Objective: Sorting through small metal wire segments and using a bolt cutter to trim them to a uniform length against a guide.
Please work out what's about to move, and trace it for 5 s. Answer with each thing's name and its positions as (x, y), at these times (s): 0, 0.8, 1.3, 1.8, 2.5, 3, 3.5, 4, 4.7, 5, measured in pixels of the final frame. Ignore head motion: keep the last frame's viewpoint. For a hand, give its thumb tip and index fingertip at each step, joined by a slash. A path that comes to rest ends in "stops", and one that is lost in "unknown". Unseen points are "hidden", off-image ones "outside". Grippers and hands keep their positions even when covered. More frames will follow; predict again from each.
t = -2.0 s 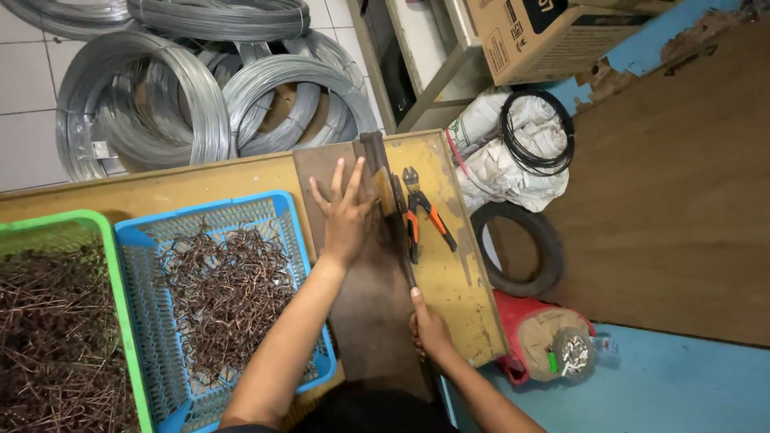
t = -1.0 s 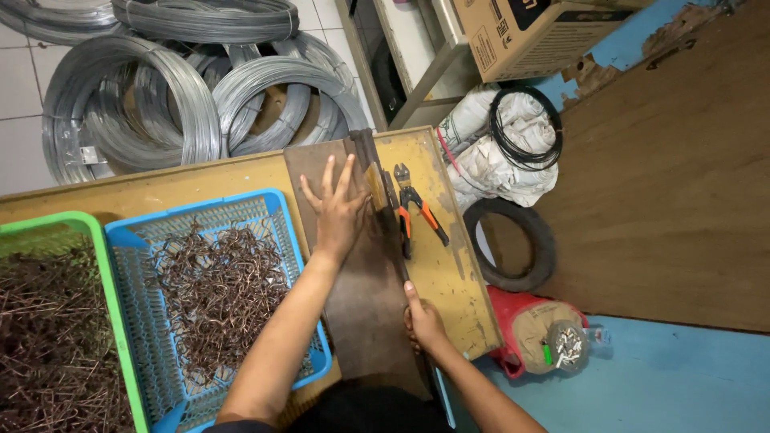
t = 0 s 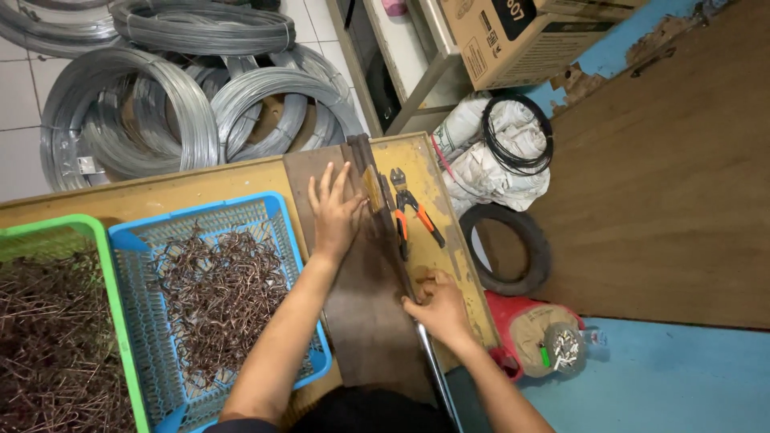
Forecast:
long metal cutter lever: (409, 286) (421, 286) (421, 288) (420, 290) (406, 287) (404, 288) (383, 295) stops
short copper wire segment: hidden (369, 211) (373, 216) (370, 230) (361, 244) (359, 248) (285, 306) (209, 314) hidden hidden
left hand: (367, 200)/(364, 199) (368, 216)/(367, 213) (367, 219)/(368, 213) (368, 236)/(368, 230) (351, 248)/(352, 243) (348, 252)/(347, 249) (276, 319)/(278, 312) (205, 335)/(205, 326) (200, 363)/(195, 349) outside
right hand: (402, 302)/(422, 306) (413, 291)/(429, 295) (410, 293)/(425, 298) (411, 292)/(425, 299) (398, 298)/(411, 300) (395, 299)/(411, 298) (293, 299)/(290, 279) (216, 308)/(223, 298) (211, 328)/(202, 322) (124, 390)/(103, 389)

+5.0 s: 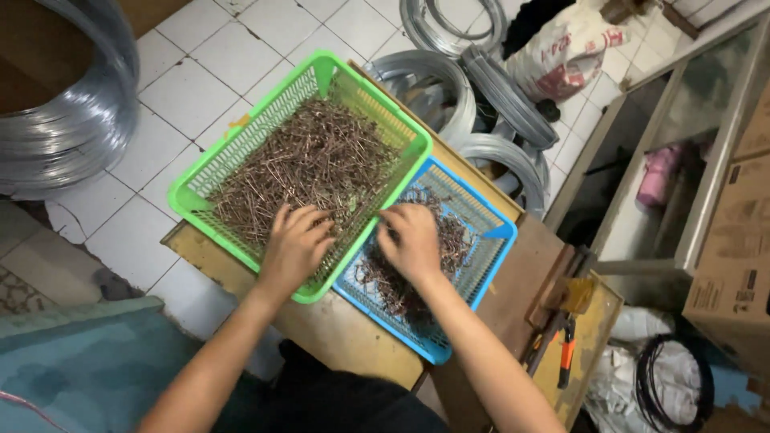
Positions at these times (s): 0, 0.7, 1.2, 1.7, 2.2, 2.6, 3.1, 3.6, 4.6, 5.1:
long metal cutter lever: (538, 349) (538, 349) (538, 349) (538, 349) (538, 349) (519, 378) (545, 391) (581, 403) (552, 396) (540, 388)
short copper wire segment: hidden hidden (397, 228) (512, 293) (551, 305) (548, 285) (544, 286) (548, 292) (556, 300) hidden
left hand: (333, 241)/(332, 225) (292, 224)/(291, 213) (354, 244)/(345, 219) (505, 293)/(513, 290) (545, 302)/(546, 301) (541, 281)/(541, 280) (537, 281)/(534, 279) (539, 289)/(538, 287) (553, 299)/(554, 298) (555, 298)/(556, 297)
right hand: (380, 227)/(378, 215) (326, 220)/(333, 214) (404, 223)/(404, 225) (519, 294)/(514, 296) (548, 341)/(563, 339) (496, 381)/(502, 392) (522, 393)/(518, 398) (558, 401)/(553, 405) (529, 396)/(524, 408) (521, 392)/(510, 391)

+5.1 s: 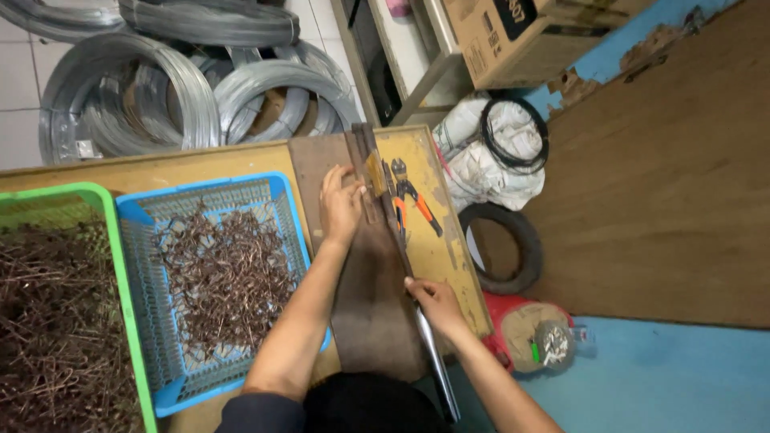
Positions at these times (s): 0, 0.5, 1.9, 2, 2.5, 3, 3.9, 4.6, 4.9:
long metal cutter lever: (409, 272) (408, 258) (397, 247) (398, 247) (397, 248) (397, 242) (398, 247) (402, 251) (403, 253)
left hand: (363, 189)/(364, 187) (365, 184)/(365, 182) (359, 179)/(361, 173) (359, 179)/(357, 156) (369, 181)/(368, 181) stops
right hand: (406, 284)/(404, 290) (414, 250)/(392, 298) (405, 259)/(402, 299) (404, 258)/(404, 298) (406, 264)/(399, 293) (406, 256)/(402, 289) stops

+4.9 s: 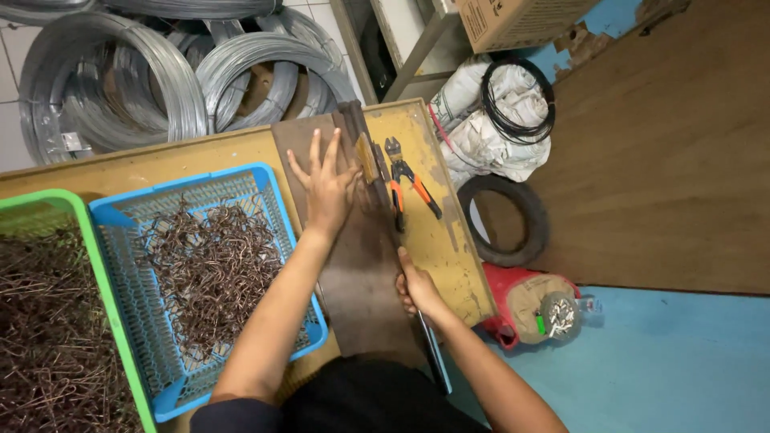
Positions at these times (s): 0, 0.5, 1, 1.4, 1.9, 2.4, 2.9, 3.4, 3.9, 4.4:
long metal cutter lever: (401, 248) (405, 261) (411, 268) (411, 266) (413, 267) (413, 269) (400, 268) (365, 289) stops
short copper wire segment: hidden hidden hidden (363, 183) (367, 192) (359, 217) (361, 221) (356, 249) (232, 306) (233, 320)
left hand: (362, 172)/(358, 172) (363, 175)/(359, 172) (362, 177)/(361, 172) (359, 184)/(358, 179) (364, 197)/(364, 191) (355, 223)/(354, 216) (350, 225)/(349, 220) (344, 251)/(345, 247) (215, 325)/(213, 320) (224, 336)/(224, 331)
right hand: (403, 250)/(401, 294) (396, 271)/(412, 267) (402, 271)/(417, 272) (404, 269)/(418, 267) (404, 268)/(417, 267) (406, 269)/(418, 270) (394, 273)/(408, 273) (369, 253)/(368, 233) (246, 290)/(253, 276) (240, 306)/(241, 302)

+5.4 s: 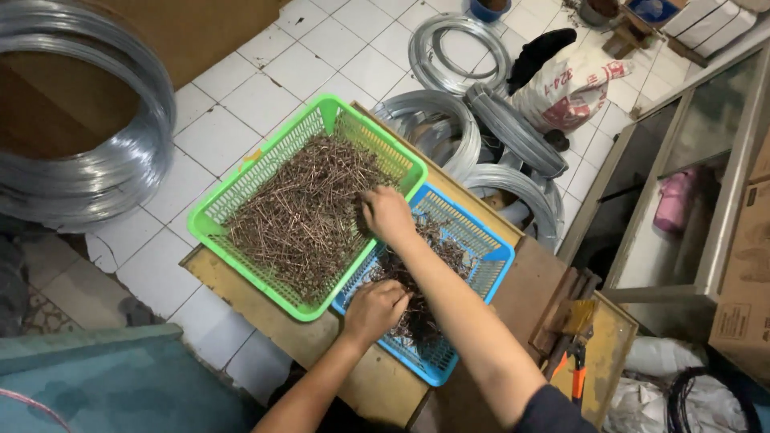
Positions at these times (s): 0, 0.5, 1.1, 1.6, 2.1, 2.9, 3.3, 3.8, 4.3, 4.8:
long metal cutter lever: (551, 363) (551, 363) (551, 363) (551, 363) (551, 363) outside outside outside outside outside
short copper wire segment: hidden hidden (385, 202) (402, 209) (475, 296) (572, 340) (574, 335) (574, 333) (579, 333) (580, 335)
left hand: (407, 297)/(404, 297) (410, 298)/(405, 299) (408, 300)/(405, 300) (410, 298)/(408, 297) (455, 296)/(462, 292) (565, 335)/(566, 335) (567, 329)/(567, 330) (564, 327)/(566, 329) (571, 328)/(573, 326) (576, 333)/(576, 332)
right hand: (366, 206)/(368, 202) (363, 204)/(364, 199) (385, 205)/(393, 214) (404, 211)/(406, 210) (491, 306)/(485, 303) (540, 421)/(542, 425) outside outside outside outside

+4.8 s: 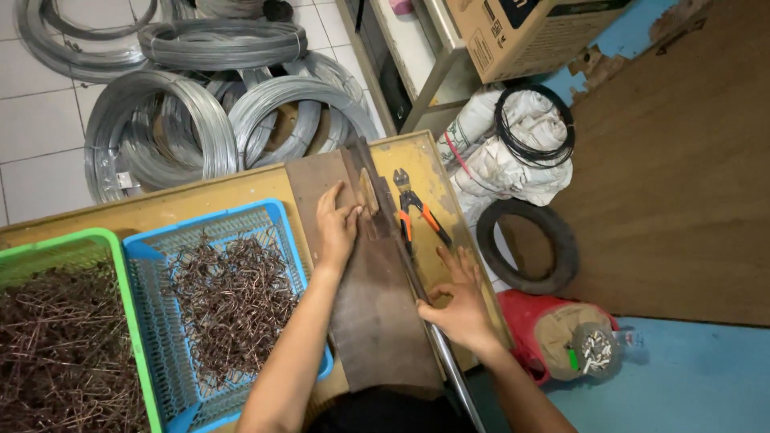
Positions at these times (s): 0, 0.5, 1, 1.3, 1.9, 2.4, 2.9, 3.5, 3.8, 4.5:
long metal cutter lever: (421, 293) (415, 293) (408, 291) (403, 284) (399, 273) (397, 274) (396, 272) (396, 273) (396, 273) (398, 282)
right hand: (419, 307)/(429, 307) (415, 310)/(427, 313) (414, 307)/(407, 314) (418, 293)/(415, 337) (412, 294)/(417, 337) (408, 297)/(411, 338) (407, 300)/(411, 338) (409, 302)/(413, 338) (409, 300)/(411, 339) (406, 300)/(407, 341)

